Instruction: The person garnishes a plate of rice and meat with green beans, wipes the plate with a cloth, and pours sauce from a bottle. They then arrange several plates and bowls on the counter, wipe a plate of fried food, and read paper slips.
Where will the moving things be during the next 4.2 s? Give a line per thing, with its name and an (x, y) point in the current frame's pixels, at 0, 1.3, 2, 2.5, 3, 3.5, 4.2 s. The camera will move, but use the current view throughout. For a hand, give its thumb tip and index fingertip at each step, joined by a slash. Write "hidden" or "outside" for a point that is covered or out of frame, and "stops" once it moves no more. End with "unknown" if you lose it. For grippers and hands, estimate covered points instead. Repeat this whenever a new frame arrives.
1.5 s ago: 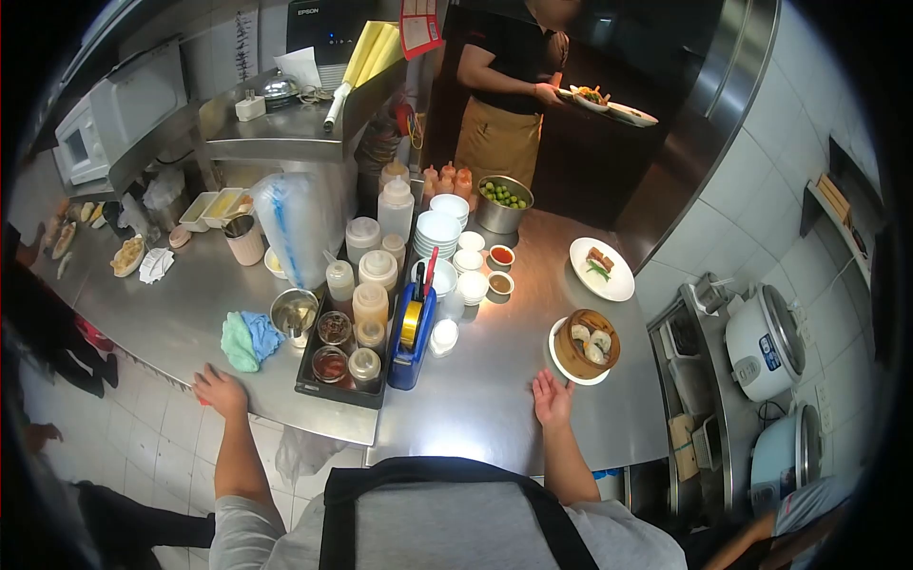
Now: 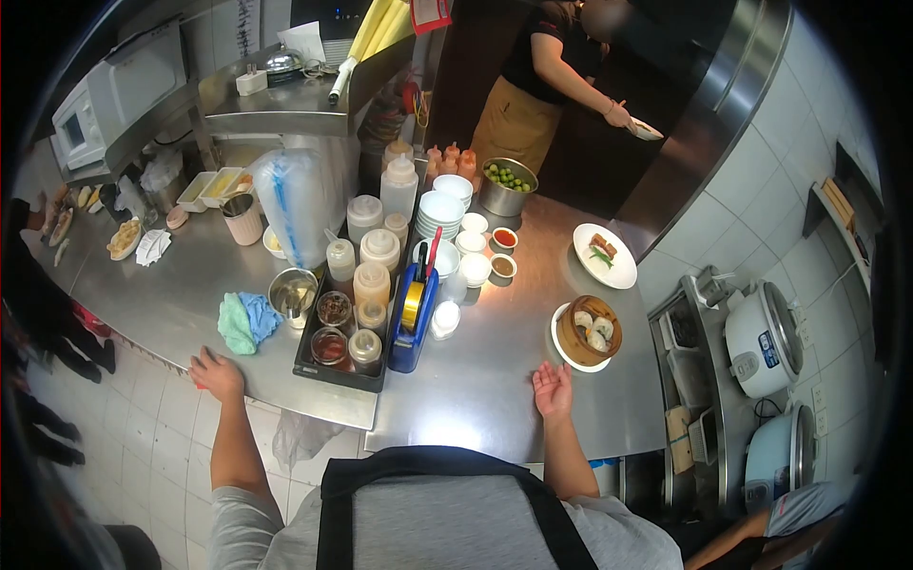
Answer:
right hand: (560, 368)/(565, 360) (569, 368)/(569, 361) (564, 367)/(560, 359) (565, 368)/(560, 360) (566, 369)/(563, 360) (558, 367)/(549, 360) (614, 284)/(618, 286)

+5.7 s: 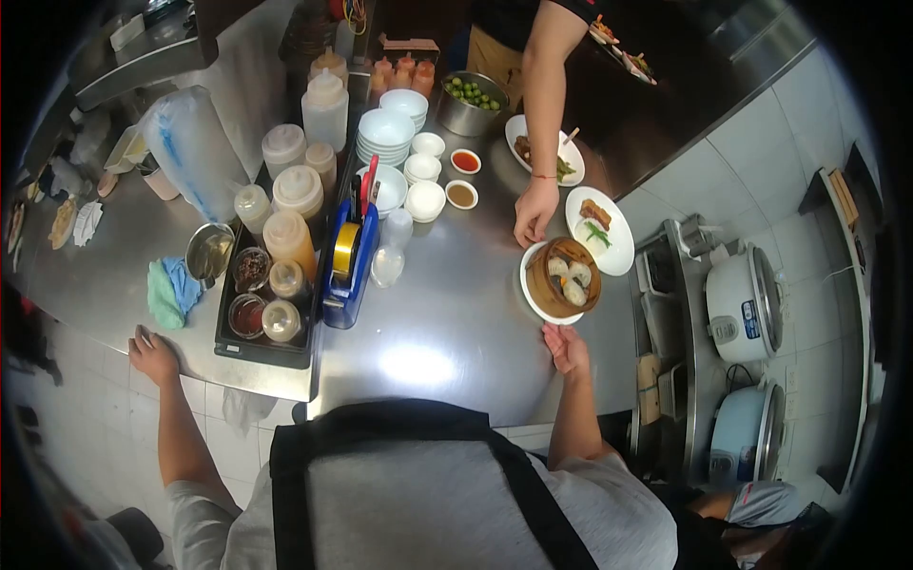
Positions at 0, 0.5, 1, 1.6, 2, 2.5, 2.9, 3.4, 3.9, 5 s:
large white plate of rice, meat and green beans: (548, 151) (548, 151) (548, 151) (537, 139) (537, 155) (533, 231) (528, 217) (517, 217) stops
bamboo dumpling steamer on a white plate: (562, 279) (539, 261) (539, 261) (539, 261) hidden hidden hidden hidden hidden hidden
right hand: (564, 326)/(557, 321) (556, 326)/(550, 325) (560, 255)/(553, 253) (543, 168)/(540, 163) (548, 208)/(539, 199) (538, 285)/(535, 276) (538, 268)/(531, 258) (602, 263)/(601, 266) (608, 273)/(601, 271) unknown

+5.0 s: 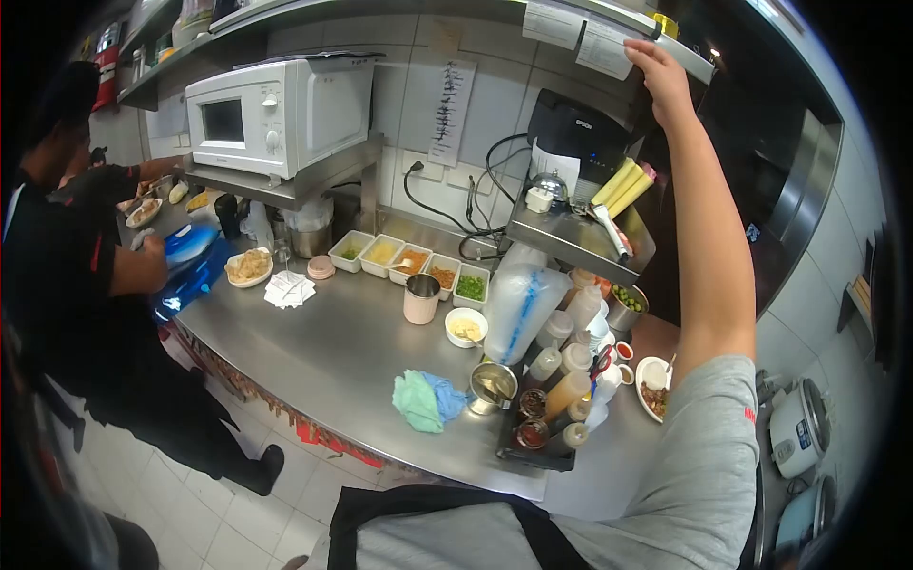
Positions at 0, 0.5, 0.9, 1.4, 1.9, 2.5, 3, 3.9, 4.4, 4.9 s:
white paper order slip: (605, 50) (527, 134) (603, 71) (593, 40) (360, 251) (359, 375) (358, 375) (326, 230) (539, 29) hidden
left hand: (320, 552)/(316, 546) (257, 468)/(252, 455) (289, 516)/(283, 504) (279, 510)/(272, 505) (274, 450)/(275, 450) (332, 387)/(328, 370) (341, 395)/(344, 383) (324, 381)/(306, 360) (321, 382)/(304, 359) unknown
right hand: (630, 56)/(625, 48) (544, 140)/(554, 120) (617, 68)/(615, 54) (578, 44)/(576, 36) (375, 245)/(376, 232) (368, 383)/(366, 370) (369, 384)/(367, 370) (366, 235)/(344, 226) (557, 36)/(557, 22) unknown

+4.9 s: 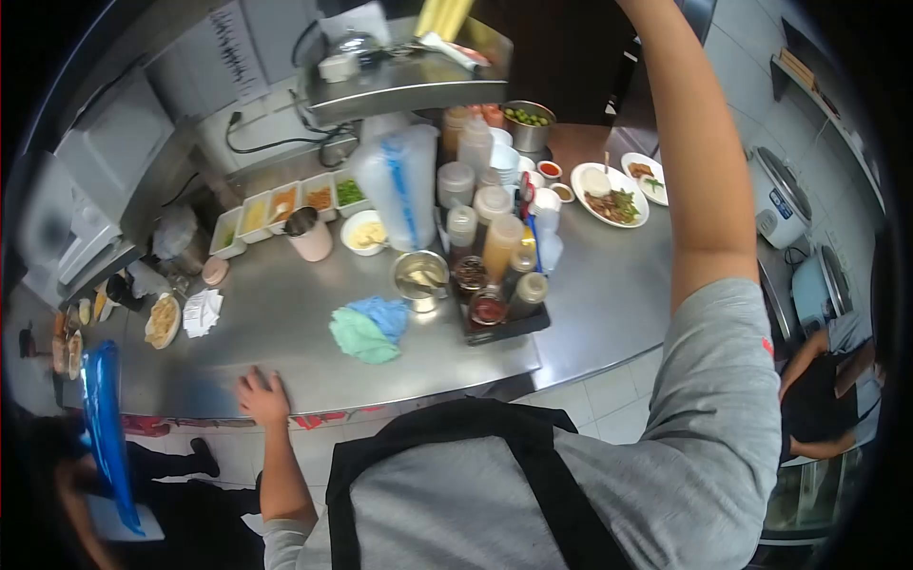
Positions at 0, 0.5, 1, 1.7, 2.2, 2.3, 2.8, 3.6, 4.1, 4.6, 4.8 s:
large white plate of rice, meat and green beans: (609, 195) (609, 195) (609, 195) (609, 195) (609, 195) (609, 195) (607, 192) (593, 172) (590, 155) stops

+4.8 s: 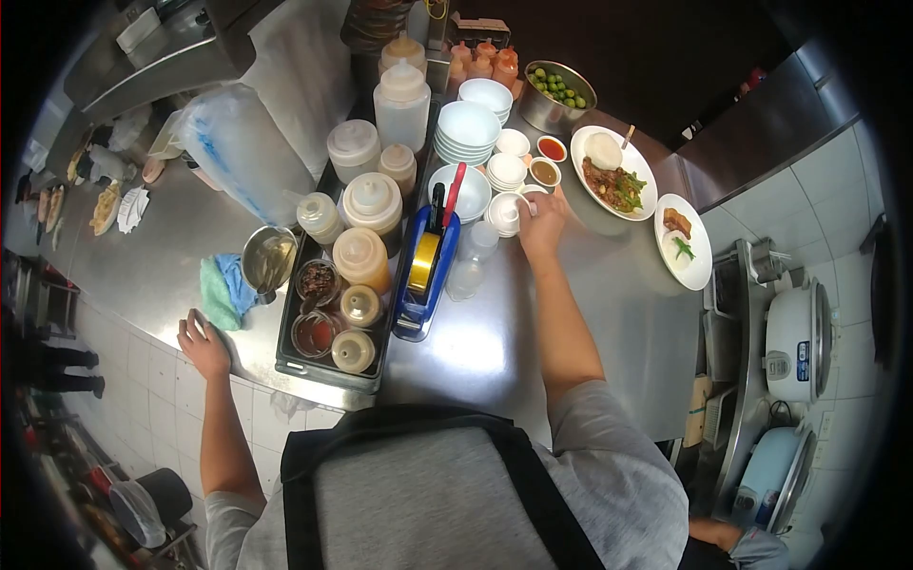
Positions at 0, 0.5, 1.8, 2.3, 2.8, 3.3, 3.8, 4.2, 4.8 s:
small white sauce cup: (508, 212) (567, 211) stops
squeeze bottle of red sauce: hidden hidden (607, 21) (639, 124) (592, 203) (555, 186) (557, 184) (561, 176) (559, 176)
right hand: (523, 203)/(531, 202) (584, 194)/(593, 194) outside (630, 121)/(641, 97) (595, 219)/(612, 188) (553, 176)/(569, 157) (549, 183)/(586, 154) (553, 173)/(583, 158) (554, 171)/(581, 161)

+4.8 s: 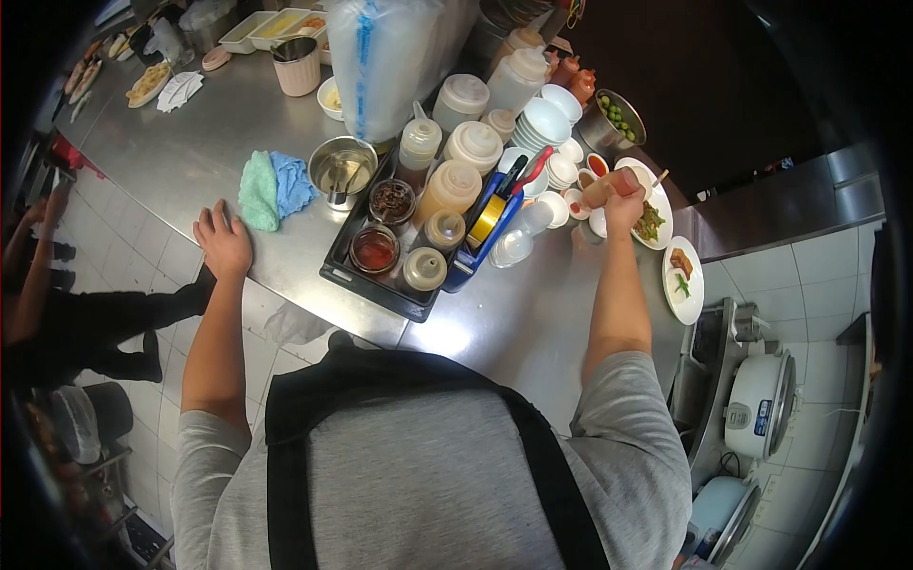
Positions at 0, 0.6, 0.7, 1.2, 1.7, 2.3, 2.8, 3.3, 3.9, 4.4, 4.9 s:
squeeze bottle of red sauce: (609, 188) (651, 181) (615, 191) (616, 196) (615, 190) (660, 189) (608, 188) (695, 174) (610, 190) (691, 175) (611, 187)
right hand: (607, 183)/(630, 183) (641, 175)/(678, 170) (611, 185)/(645, 174) (613, 191)/(646, 189) (612, 186)/(642, 181) (643, 179)/(678, 176) (604, 182)/(636, 173) (688, 164)/(731, 175) (607, 184)/(635, 175) (680, 164)/(722, 174) (607, 180)/(636, 170)

